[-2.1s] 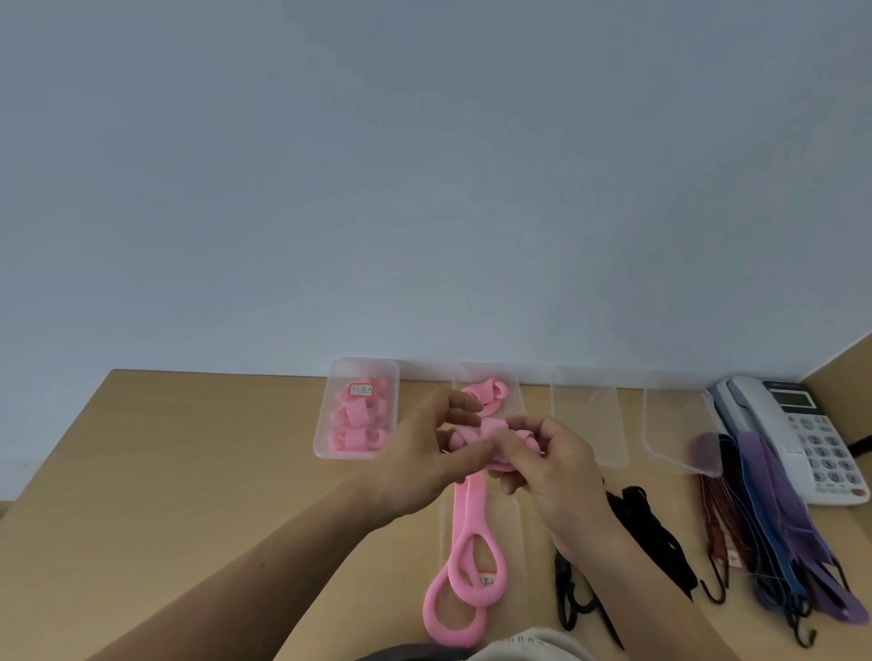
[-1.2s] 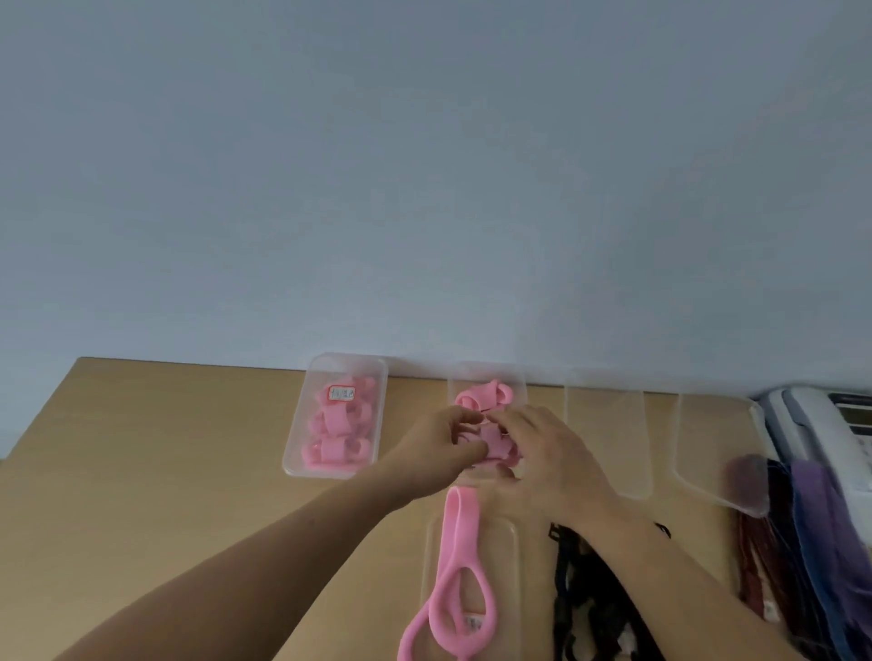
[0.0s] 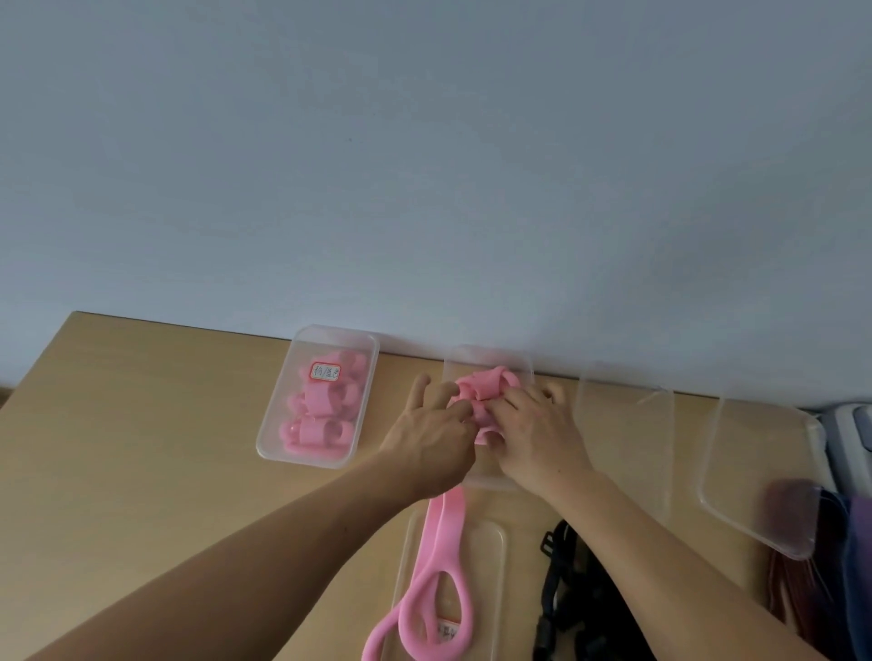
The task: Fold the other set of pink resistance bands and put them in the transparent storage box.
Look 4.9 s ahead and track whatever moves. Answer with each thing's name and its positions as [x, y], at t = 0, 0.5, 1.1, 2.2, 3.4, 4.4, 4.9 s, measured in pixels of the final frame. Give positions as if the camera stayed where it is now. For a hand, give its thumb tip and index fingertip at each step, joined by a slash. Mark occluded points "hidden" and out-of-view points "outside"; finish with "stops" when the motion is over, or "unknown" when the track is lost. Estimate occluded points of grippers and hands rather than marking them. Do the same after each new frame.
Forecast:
pink resistance band: [484, 420] [486, 440] [475, 479] stops
pink resistance band: [436, 575] [436, 575] [433, 581] [433, 588] [435, 660] [442, 621] [454, 615]
left hand: [468, 433]/[468, 425] [459, 439]/[476, 424] [419, 570]/[444, 552] [434, 585]/[472, 515] [437, 637]/[455, 651] [437, 627]/[442, 607] [449, 635]/[432, 607]
right hand: [492, 435]/[492, 423] [504, 450]/[497, 427] [461, 600]/[470, 617] [499, 604]/[507, 591] [449, 654]/[453, 604] outside/[455, 627] [452, 629]/[462, 615]

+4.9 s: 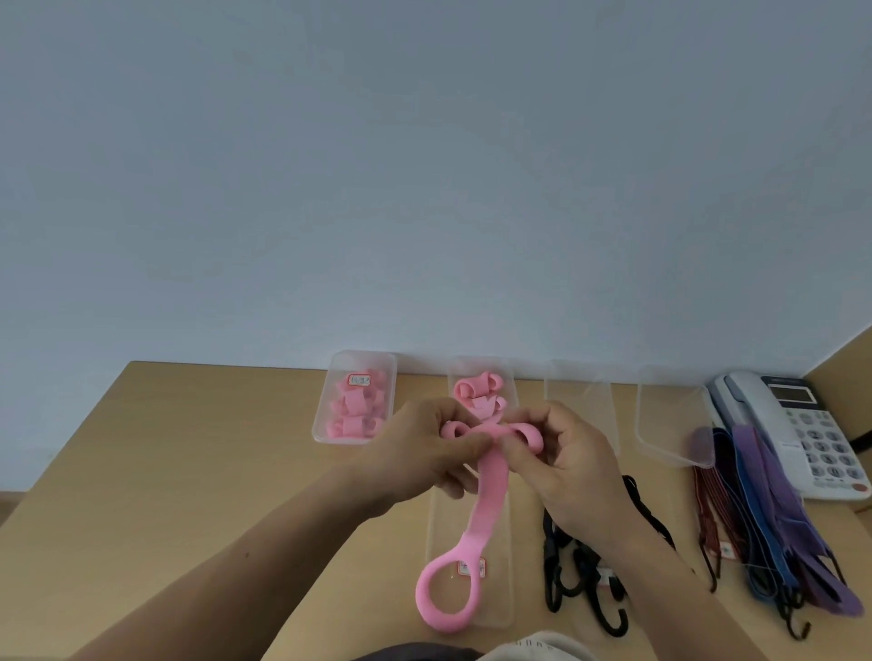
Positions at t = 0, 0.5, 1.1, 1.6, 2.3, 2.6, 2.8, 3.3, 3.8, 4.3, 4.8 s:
pink resistance band: [489, 484] [489, 481] [484, 464] [490, 462] [494, 455] [500, 461] stops
left hand: [496, 437]/[482, 443] [493, 437]/[481, 435] [491, 447]/[486, 422] [497, 443]/[494, 432] [493, 437]/[490, 414] [499, 450]/[490, 431] [501, 452]/[496, 428] [506, 441]/[503, 420] [501, 438]/[511, 416] [497, 458]/[499, 431] [501, 446]/[501, 422]
right hand: [497, 437]/[501, 425] [497, 442]/[500, 425] [493, 444]/[494, 425] [490, 439]/[500, 425] [498, 423]/[503, 431] [507, 437]/[506, 428] [504, 442]/[511, 424] [505, 450]/[515, 410] [516, 415]/[509, 430] [501, 432]/[513, 415] [518, 424]/[516, 417]

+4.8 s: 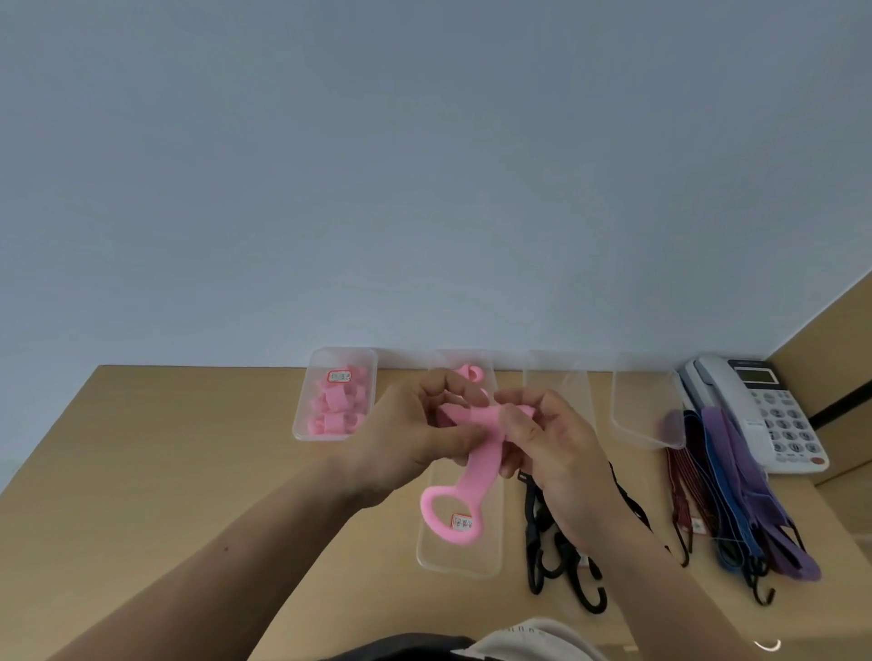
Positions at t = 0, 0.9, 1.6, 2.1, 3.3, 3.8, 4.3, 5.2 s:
left hand: [479, 434]/[479, 410] [479, 421]/[480, 418] [488, 413]/[493, 427] [481, 416]/[483, 408] [491, 436]/[486, 424] [491, 462]/[488, 414] [485, 443]/[488, 438] [460, 442]/[478, 412]
right hand: [494, 412]/[493, 406] [479, 442]/[493, 408] [495, 403]/[495, 407] [480, 432]/[490, 402] [484, 454]/[493, 416] [499, 437]/[496, 425] [475, 460]/[490, 412] [489, 430]/[492, 403]

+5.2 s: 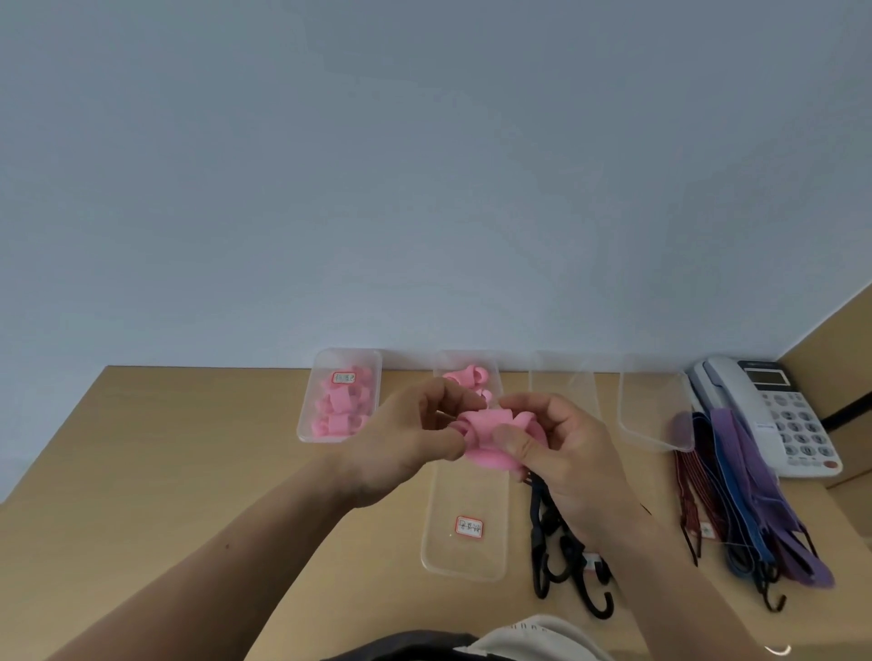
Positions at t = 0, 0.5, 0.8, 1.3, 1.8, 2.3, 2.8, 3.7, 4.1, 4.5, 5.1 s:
pink resistance band: [496, 436] [504, 424] [505, 420] [505, 422] [507, 420] [507, 420] [479, 425] [403, 422] [442, 423] [480, 406] [465, 423]
left hand: [464, 447]/[483, 416] [485, 426]/[475, 419] [485, 420]/[487, 410] [481, 425]/[481, 415] [471, 414]/[485, 412] [473, 418]/[483, 419] [473, 417]/[474, 411] [389, 395]/[407, 414] [441, 401]/[441, 421] [462, 380]/[464, 397] [445, 414]/[445, 389]
right hand: [493, 435]/[497, 408] [515, 414]/[512, 397] [519, 405]/[512, 394] [520, 411]/[514, 396] [534, 408]/[518, 393] [532, 407]/[521, 395] [466, 437]/[482, 404] [436, 429]/[438, 421] [437, 456]/[445, 404] [486, 417]/[489, 397] [469, 419]/[469, 412]

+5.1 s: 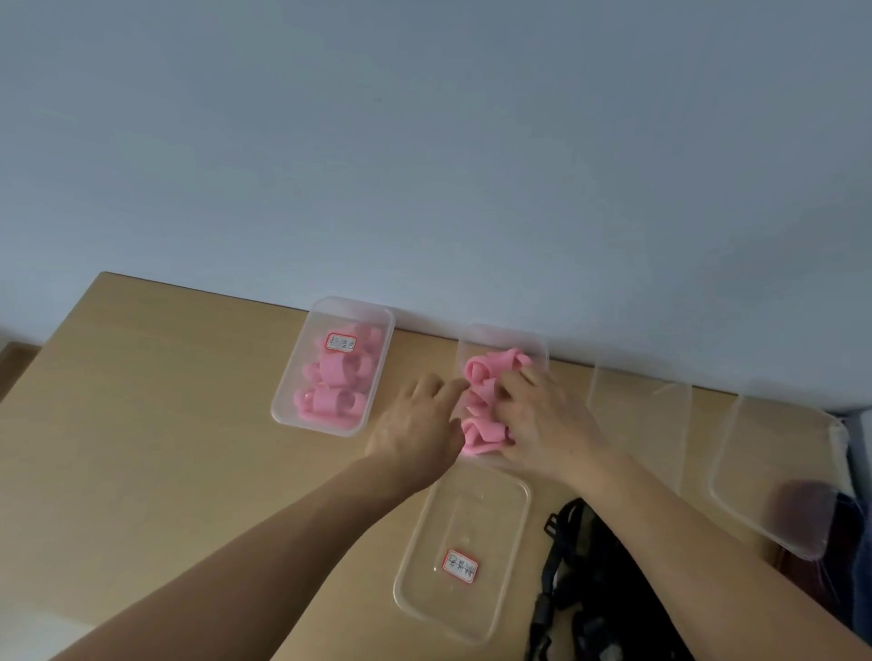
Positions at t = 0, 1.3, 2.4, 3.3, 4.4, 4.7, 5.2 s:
pink resistance band: [484, 435] [503, 430] [485, 434] stops
transparent lid with label: [463, 549] [463, 549] [463, 546] [469, 541] [499, 401] [502, 400] [483, 405]
transparent storage box: [497, 398] [497, 398] [497, 398] [497, 398] [497, 398] [502, 402] [483, 408]
left hand: [457, 420]/[467, 383] [486, 433]/[494, 421] [422, 505]/[442, 485] [409, 510]/[420, 474] [455, 369]/[447, 356] [458, 369]/[453, 363] [449, 373]/[444, 341]
right hand: [489, 432]/[493, 420] [523, 450]/[529, 440] [460, 537]/[500, 524] [428, 552]/[523, 558] [522, 365]/[542, 383] [533, 363]/[561, 374] [537, 379]/[540, 379]

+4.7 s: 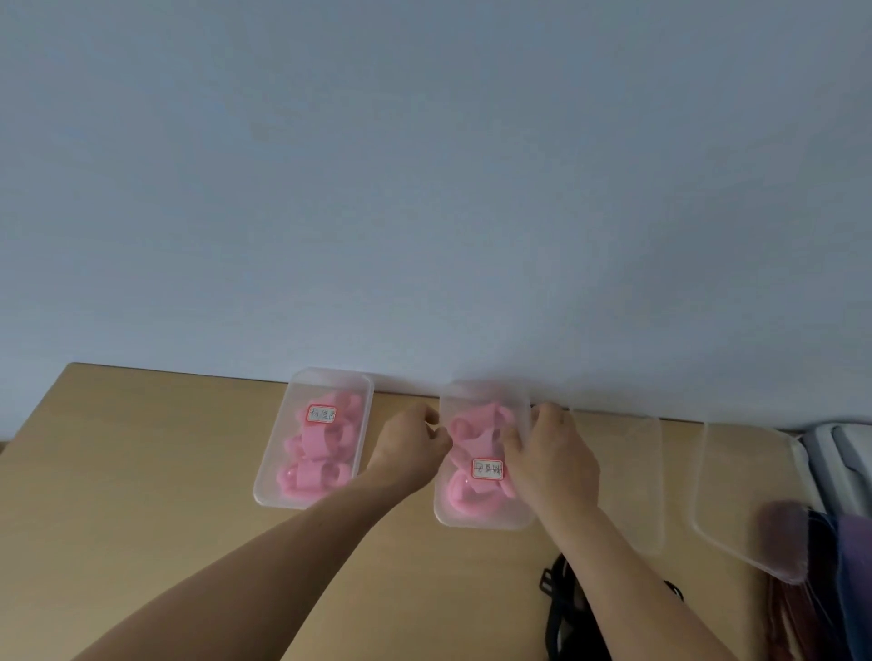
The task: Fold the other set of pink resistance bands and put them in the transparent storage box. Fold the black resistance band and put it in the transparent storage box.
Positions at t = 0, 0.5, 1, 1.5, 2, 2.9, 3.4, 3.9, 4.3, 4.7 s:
transparent lid with label: [485, 455] [467, 462] [464, 460] [462, 460] [459, 456] [459, 455] [454, 450] stops
transparent storage box: [485, 459] [467, 467] [464, 464] [462, 464] [459, 460] [459, 459] [454, 454] stops
left hand: [439, 429]/[434, 422] [431, 433]/[423, 401] [486, 451]/[460, 397] [486, 456]/[461, 395] [486, 448]/[460, 392] [482, 445]/[457, 391] [472, 466]/[464, 415] [526, 549]/[537, 537] [504, 603]/[516, 588] [591, 589]/[582, 609]
right hand: [510, 416]/[538, 423] [516, 430]/[519, 430] [495, 419]/[506, 430] [504, 394]/[505, 418] [505, 435]/[503, 445] [497, 516]/[502, 507] [486, 500]/[495, 501] [567, 620]/[546, 592] outside/[527, 652] [611, 635]/[601, 602]

